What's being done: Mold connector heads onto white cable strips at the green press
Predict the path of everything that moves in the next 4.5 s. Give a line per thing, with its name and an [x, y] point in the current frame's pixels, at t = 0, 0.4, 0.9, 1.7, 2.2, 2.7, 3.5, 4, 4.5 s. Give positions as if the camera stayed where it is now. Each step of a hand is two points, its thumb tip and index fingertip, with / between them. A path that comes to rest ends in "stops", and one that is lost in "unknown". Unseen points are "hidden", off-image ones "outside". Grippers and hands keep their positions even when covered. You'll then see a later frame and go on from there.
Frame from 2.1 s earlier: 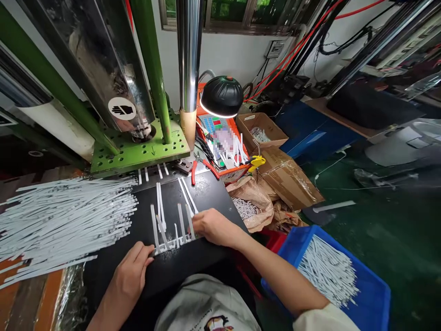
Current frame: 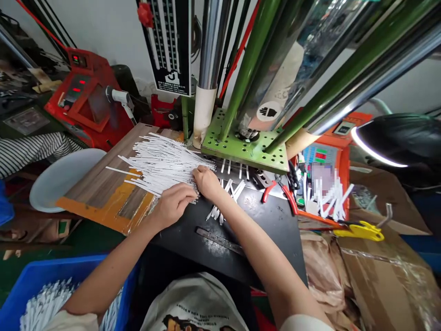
slotted metal fixture bar: hidden hidden hidden hidden hidden hidden hidden [239, 196] [235, 224]
pair of white cable strips: [226, 166] [226, 166] [226, 166] [226, 166] [226, 166] [226, 166] [226, 166] [234, 189] [232, 200]
pair of white cable strips: [244, 171] [244, 171] [244, 171] [244, 171] [244, 171] [244, 171] [244, 171] [247, 190] [261, 209]
white cable strip: hidden [194, 224] [222, 264] [232, 260] [232, 260] [226, 264] [217, 264] stops
white cable strip: hidden [237, 202] [242, 256] [252, 267] [252, 267] [248, 270] [242, 268] stops
white cable strip: hidden hidden hidden hidden [163, 240] [209, 259] [207, 259] [207, 259] [208, 255]
white cable strip: hidden hidden hidden hidden [220, 203] [262, 280] [247, 273] stops
left hand: [192, 194]/[196, 197] [200, 220]/[206, 219] [221, 241]/[224, 244] [167, 199]/[168, 202] [193, 207]/[198, 202] [214, 239]/[218, 240] unknown
right hand: [196, 176]/[194, 177] [239, 227]/[235, 229] [238, 252]/[233, 250] [218, 193]/[216, 195] [245, 217]/[242, 222] [248, 256]/[240, 252] unknown

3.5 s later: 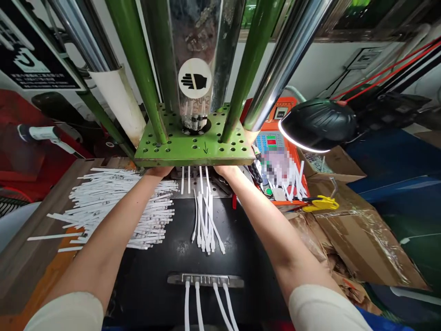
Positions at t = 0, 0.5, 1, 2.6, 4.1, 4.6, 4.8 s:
slotted metal fixture bar: hidden [203, 219] [206, 256] [206, 256] [206, 256] [207, 277] [201, 281]
pair of white cable strips: [186, 179] [197, 212] [194, 231] [194, 231] [194, 231] [191, 295] [194, 298]
pair of white cable strips: [205, 177] [209, 209] [224, 231] [224, 231] [224, 231] [228, 298] [231, 298]
white cable strip: [199, 308] [199, 308] [201, 309] [189, 184] stops
white cable strip: [222, 308] [222, 308] [226, 312] [202, 184] stops
white cable strip: [187, 307] [187, 307] [188, 307] [182, 184] stops
white cable strip: [231, 307] [231, 307] [235, 315] [206, 184] stops

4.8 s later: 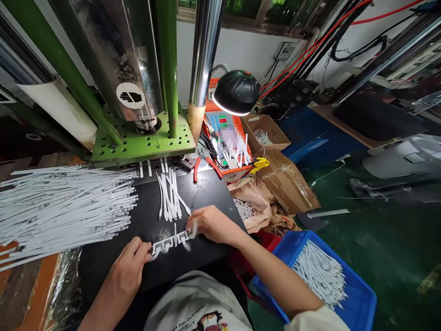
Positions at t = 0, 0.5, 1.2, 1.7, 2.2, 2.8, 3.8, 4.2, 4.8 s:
slotted metal fixture bar: [170, 244] [176, 237] [148, 261] [148, 261] [148, 261] [151, 252] [163, 249] [163, 249] [174, 243]
white plastic runner: [172, 241] [246, 198] hidden hidden hidden hidden hidden hidden hidden
pair of white cable strips: [164, 258] [171, 262] [156, 206] hidden hidden hidden hidden hidden hidden
pair of white cable strips: [195, 246] [201, 246] [197, 192] hidden hidden hidden hidden hidden hidden
white cable strip: hidden hidden hidden hidden hidden [96, 257] [175, 261] [175, 261] [176, 265]
white cable strip: hidden hidden hidden hidden [131, 215] [197, 247] [189, 254] [189, 254] [192, 256]
left hand: [149, 250]/[153, 250] [150, 253]/[153, 247] [163, 211]/[156, 229] [114, 229]/[119, 232] [119, 229]/[121, 233] [112, 231]/[123, 220] [130, 242]/[132, 240] [101, 224]/[105, 227] [156, 252]/[160, 248]
right hand: [191, 224]/[183, 231] [260, 192]/[258, 187] [193, 200]/[202, 207] [147, 201]/[148, 203] [158, 209]/[157, 214] [184, 245]/[179, 247] [151, 212]/[148, 215] [147, 203]/[146, 206] [192, 241]/[186, 243]

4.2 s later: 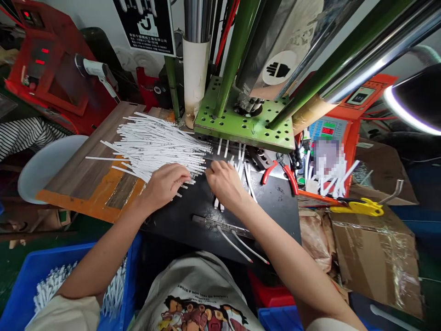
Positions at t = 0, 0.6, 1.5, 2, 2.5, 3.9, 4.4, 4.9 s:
slotted metal fixture bar: hidden hidden hidden [239, 148] [228, 208] stops
white cable strip: [234, 245] [233, 248] [229, 241] [229, 241] [229, 241] [228, 140] [228, 146] [228, 146]
white cable strip: [250, 248] [248, 251] [241, 244] [241, 244] [241, 244] [240, 142] [240, 148] [240, 148]
white cable strip: hidden [208, 207] [212, 238] [212, 238] [212, 238] [220, 141] stops
white cable strip: hidden [265, 248] [262, 251] [262, 251] [262, 251] [247, 144] [247, 150] [247, 150]
left hand: [187, 176]/[188, 180] [212, 224]/[217, 223] [225, 126]/[227, 117] [212, 148]/[217, 145] [201, 203]/[207, 203] [218, 134]/[221, 131] [205, 146]/[226, 133] [193, 193]/[206, 186]
right hand: [215, 178]/[212, 180] [244, 236]/[240, 235] [267, 122]/[260, 123] [268, 159]/[260, 152] [261, 222]/[254, 217] [255, 130]/[252, 119] [258, 148]/[248, 134] [255, 129]/[249, 118]

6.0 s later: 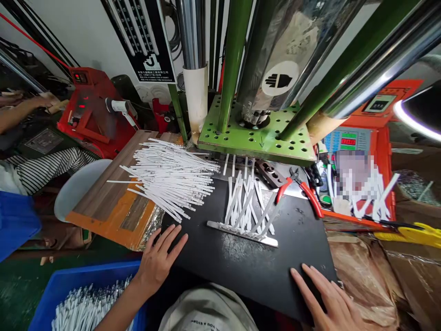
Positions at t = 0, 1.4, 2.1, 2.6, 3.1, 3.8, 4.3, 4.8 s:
slotted metal fixture bar: [243, 234] [248, 256] [256, 266] [224, 268] [224, 268] [229, 254] [237, 254] [233, 253]
white cable strip: hidden hidden hidden hidden hidden [183, 251] [240, 286] [234, 273]
white cable strip: hidden hidden hidden hidden hidden [265, 259] [273, 298] [269, 293]
left hand: [165, 247]/[188, 235] [211, 247]/[219, 245] [232, 255]/[238, 256] [225, 226]/[225, 224] [179, 214]/[180, 218] [209, 240]/[215, 239] [231, 258]/[234, 259] [184, 207]/[185, 210]
right hand: [315, 307]/[295, 273] [326, 227]/[310, 213] [274, 267]/[263, 260] [262, 216]/[269, 220] [217, 193]/[216, 195] [249, 255]/[255, 265] [245, 261]/[248, 272] [214, 195]/[213, 197]

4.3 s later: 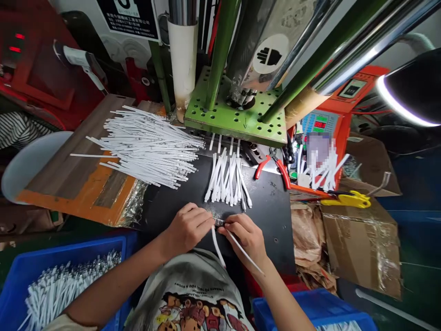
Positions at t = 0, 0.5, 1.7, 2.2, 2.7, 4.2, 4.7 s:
slotted metal fixture bar: hidden hidden hidden hidden [230, 131] [223, 209] [223, 209]
white cable strip: [218, 246] [213, 237] [206, 237] [206, 235] [206, 235] [220, 137] [217, 141]
white cable strip: [245, 252] [242, 249] [234, 247] [231, 245] [231, 245] [239, 139] [234, 142]
white cable strip: hidden hidden [199, 236] [200, 233] [200, 233] [212, 134] [209, 139]
white cable strip: hidden hidden [241, 248] [236, 247] [236, 247] [245, 140] [239, 143]
left hand: [212, 225]/[214, 225] [167, 183]/[167, 185] [204, 223]/[210, 223] [206, 131]/[212, 129] unknown
right hand: [224, 227]/[226, 235] [198, 170]/[197, 172] [235, 229]/[233, 236] [257, 128]/[255, 126] [265, 123]/[254, 123] [258, 115]/[252, 111] [245, 120]/[246, 112]

